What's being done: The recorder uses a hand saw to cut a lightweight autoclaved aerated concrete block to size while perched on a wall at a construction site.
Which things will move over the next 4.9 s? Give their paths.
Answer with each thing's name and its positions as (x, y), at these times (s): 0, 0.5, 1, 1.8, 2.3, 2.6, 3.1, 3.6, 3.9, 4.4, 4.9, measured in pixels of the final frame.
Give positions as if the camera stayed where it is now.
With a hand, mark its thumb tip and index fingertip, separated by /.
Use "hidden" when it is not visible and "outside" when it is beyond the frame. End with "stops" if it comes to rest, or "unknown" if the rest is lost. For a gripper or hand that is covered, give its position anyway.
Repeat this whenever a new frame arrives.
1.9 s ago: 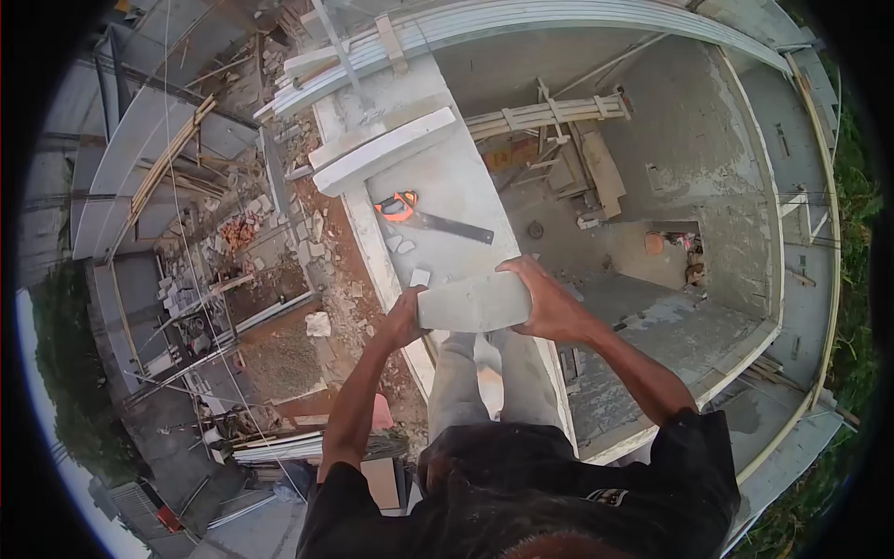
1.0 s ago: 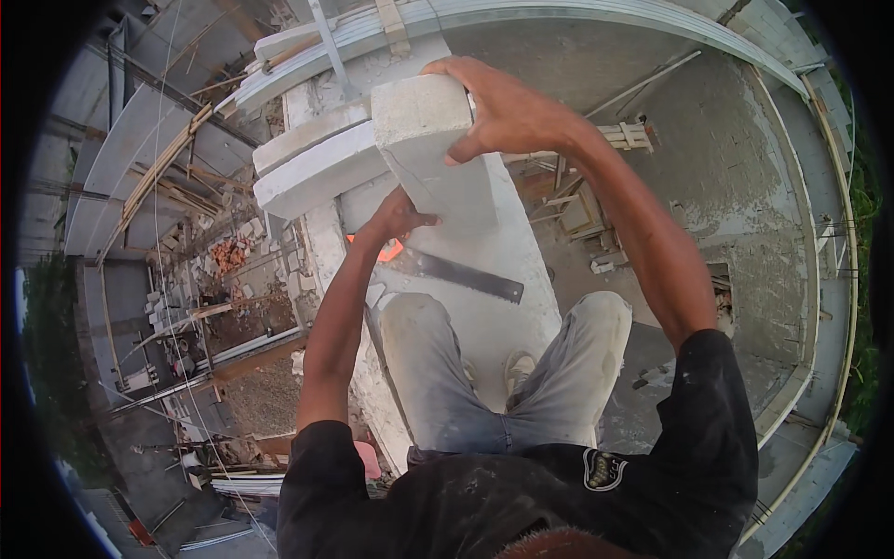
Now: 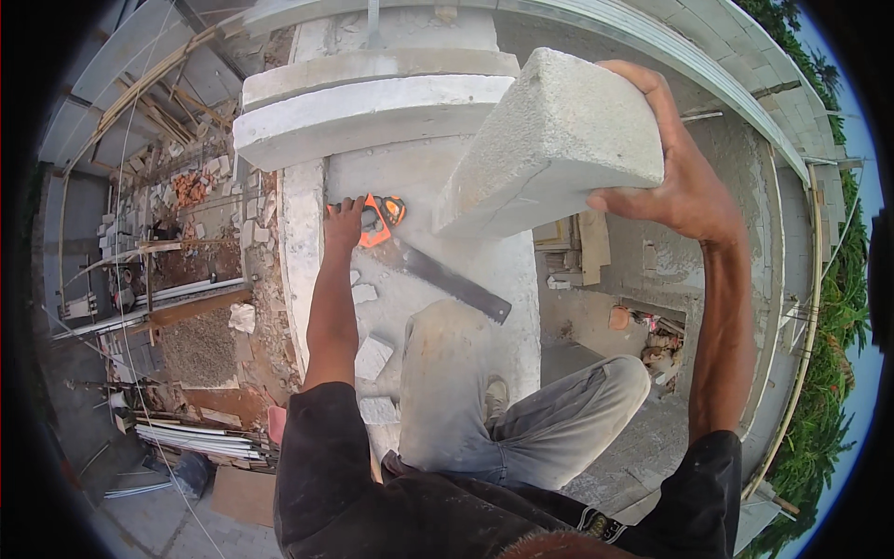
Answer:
light grey aerated concrete block: (548, 147) (600, 128) (632, 201) (828, 297) (828, 297) (828, 297) (828, 297) (573, 180) (547, 142) (536, 135) (521, 121)
hand saw with orange handle: (426, 266) (437, 282) (454, 324) hidden (709, 396) (791, 494) (748, 342) (719, 291) (657, 282) (580, 267) (576, 290)
left hand: (353, 220)/(363, 196) (362, 231)/(363, 221) (352, 271)/(356, 247) (181, 343)/(263, 319) (669, 496)/(755, 478) unknown
right hand: (595, 208)/(600, 70) (584, 206)/(594, 71) (570, 183)/(566, 61) (574, 211)/(626, 88) (587, 469)/(727, 439) (612, 488)/(716, 465) (679, 397)/(695, 344) (665, 413)/(668, 408) (599, 441)/(617, 426) (523, 396)/(548, 389) (514, 376)/(536, 371)

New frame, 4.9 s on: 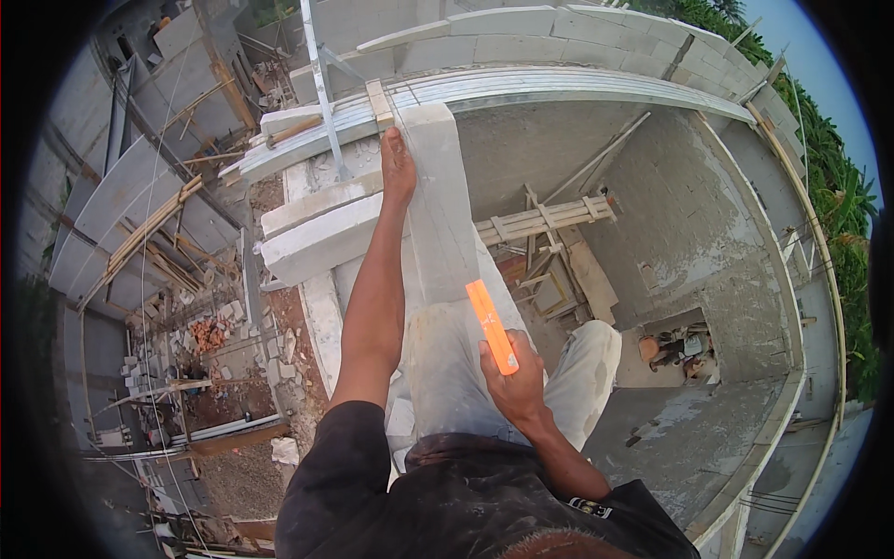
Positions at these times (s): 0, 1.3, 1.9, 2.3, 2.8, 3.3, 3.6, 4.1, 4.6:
hand saw with orange handle: (460, 254) (461, 254) (472, 277) (475, 291) (466, 262) (449, 204) (469, 275) (450, 238) (439, 196)
left hand: (394, 132)/(402, 125) (435, 208)/(407, 165) (437, 213)/(408, 166) (435, 213)/(408, 167) (431, 214)/(403, 168) (439, 213)/(413, 165) (438, 213)/(411, 167) (436, 213)/(408, 167) (442, 219)/(416, 171)
right hand: (479, 347)/(495, 342) (486, 348)/(507, 316) (494, 373)/(515, 342) (500, 383)/(521, 353) (494, 357)/(512, 322) (476, 294)/(497, 253) (492, 372)/(515, 338) (475, 332)/(499, 294) (456, 275)/(483, 234)

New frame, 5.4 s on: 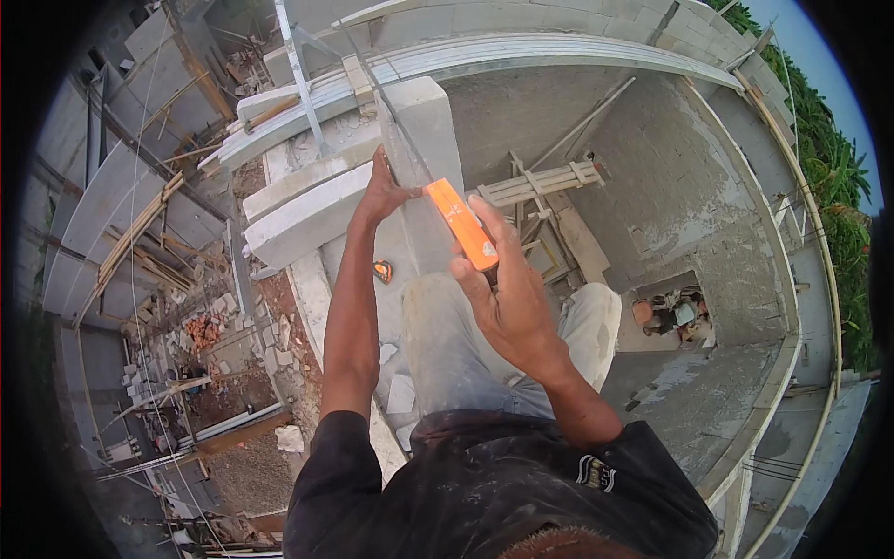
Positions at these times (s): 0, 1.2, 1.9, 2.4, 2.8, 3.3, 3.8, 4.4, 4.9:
light grey aerated concrete block: (423, 159) (419, 171) (419, 172) (417, 173) (414, 168) (405, 152) (428, 172) stops
hand saw with orange handle: (422, 164) (465, 246) (432, 187) (448, 232) (415, 182) (401, 139) (465, 250) (487, 274) (454, 225)
left hand: (429, 190)/(392, 144) (422, 194)/(391, 150) (420, 199)/(394, 157) (415, 188)/(389, 149) (411, 190)/(385, 148) (407, 191)/(385, 156) (425, 199)/(394, 155) (426, 206)/(399, 159) (431, 206)/(402, 163)
right hand: (451, 267)/(476, 210) (500, 360)/(527, 324) (463, 279)/(487, 241) (482, 338)/(504, 305) (445, 280)/(467, 245) (416, 211)/(442, 173) (503, 365)/(524, 325) (515, 371)/(535, 335) (483, 320)/(499, 283)

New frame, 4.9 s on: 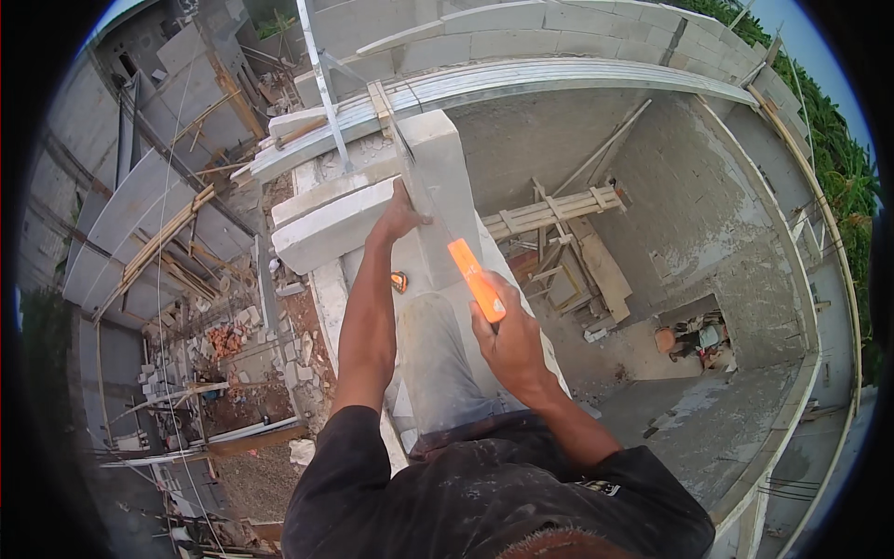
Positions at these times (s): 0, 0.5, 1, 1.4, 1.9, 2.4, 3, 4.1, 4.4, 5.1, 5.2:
light grey aerated concrete block: (439, 196) (435, 187) (435, 181) (433, 191) (432, 189) (432, 185) (424, 175) (428, 183) (435, 172) (433, 186) (428, 185)
hand saw with orange handle: (447, 226) (436, 195) (435, 194) (459, 248) (453, 232) (447, 211) (421, 189) (458, 250) (431, 192) (471, 266) (484, 291)
left hand: (439, 220)/(415, 182) (433, 214)/(412, 182) (436, 217)/(411, 185) (430, 214)/(405, 184) (428, 210)/(403, 176) (427, 213)/(406, 170) (430, 214)/(400, 182) (421, 207)/(400, 174) (433, 212)/(410, 180) (429, 214)/(404, 178) (422, 208)/(397, 172)
right hand: (473, 313)/(488, 278) (470, 268)/(486, 234) (460, 265)/(476, 236) (497, 339)/(511, 303) (490, 317)/(506, 281) (483, 288)/(498, 253) (449, 248)/(464, 214) (492, 332)/(507, 300) (458, 263)/(473, 233) (509, 358)/(524, 325) (527, 392)/(542, 360)

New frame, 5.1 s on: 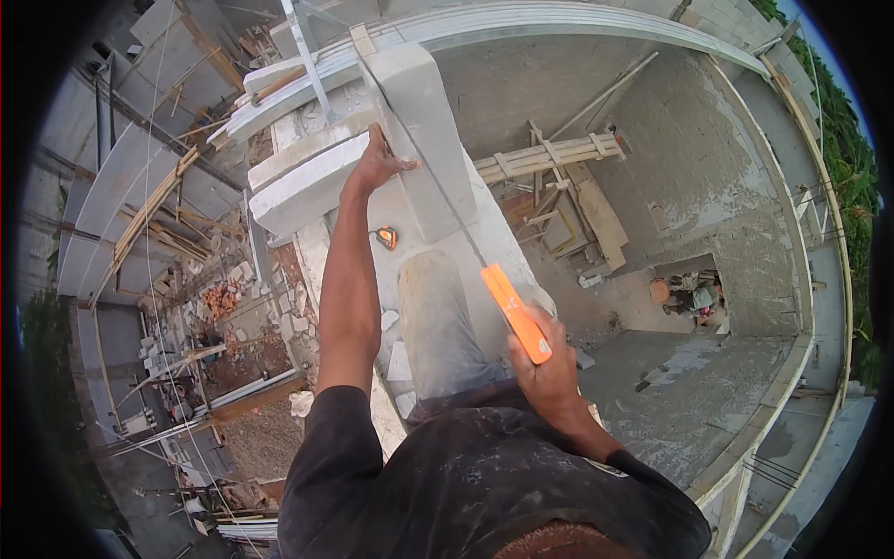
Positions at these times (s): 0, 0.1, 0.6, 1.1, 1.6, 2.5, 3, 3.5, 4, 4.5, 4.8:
light grey aerated concrete block: (423, 140) (416, 140) (431, 133) (426, 144) (434, 147) (421, 159) (428, 160) (426, 157) stops
hand saw with orange handle: (468, 235) (482, 264) (421, 158) (419, 163) (452, 187) (473, 254) (475, 243) (462, 224) (456, 214) (460, 219) (480, 259)
left hand: (420, 165)/(392, 126) (413, 159)/(384, 119) (380, 168)/(337, 122) (466, 82)/(441, 51) (461, 79)/(429, 68) (442, 73)/(412, 66) (437, 69)/(413, 66) (429, 69)/(409, 67) (437, 70)/(415, 64) (439, 70)/(414, 63) (428, 64)/(407, 61)
right hand: (509, 340)/(527, 305) (528, 379)/(546, 346) (450, 231)/(471, 184) (435, 233)/(456, 190) (482, 267)/(500, 228) (520, 357)/(540, 318) (518, 339)/(539, 303) (499, 319)/(518, 278) (495, 304)/(514, 267) (493, 308)/(511, 273) (519, 360)/(537, 329)

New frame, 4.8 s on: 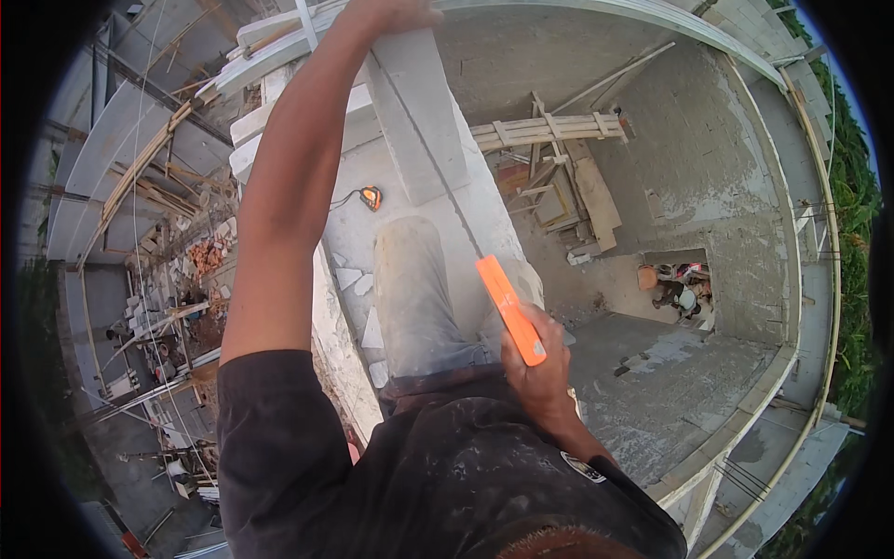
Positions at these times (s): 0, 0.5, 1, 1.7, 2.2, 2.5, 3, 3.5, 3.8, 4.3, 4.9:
hand saw with orange handle: (467, 226) (465, 219) (461, 201) (459, 188) (463, 201) (455, 212) (460, 204) (462, 201) (420, 121) (418, 118) (431, 147)
right hand: (499, 341)/(522, 309) (497, 329)/(517, 294) (488, 306)/(514, 272) (489, 288)/(514, 251) (493, 299)/(512, 269) (483, 311)/(503, 282) (492, 305)/(513, 272) (495, 301)/(515, 271) (443, 196)/(463, 163) (436, 174)/(456, 139) (453, 225)/(472, 193)

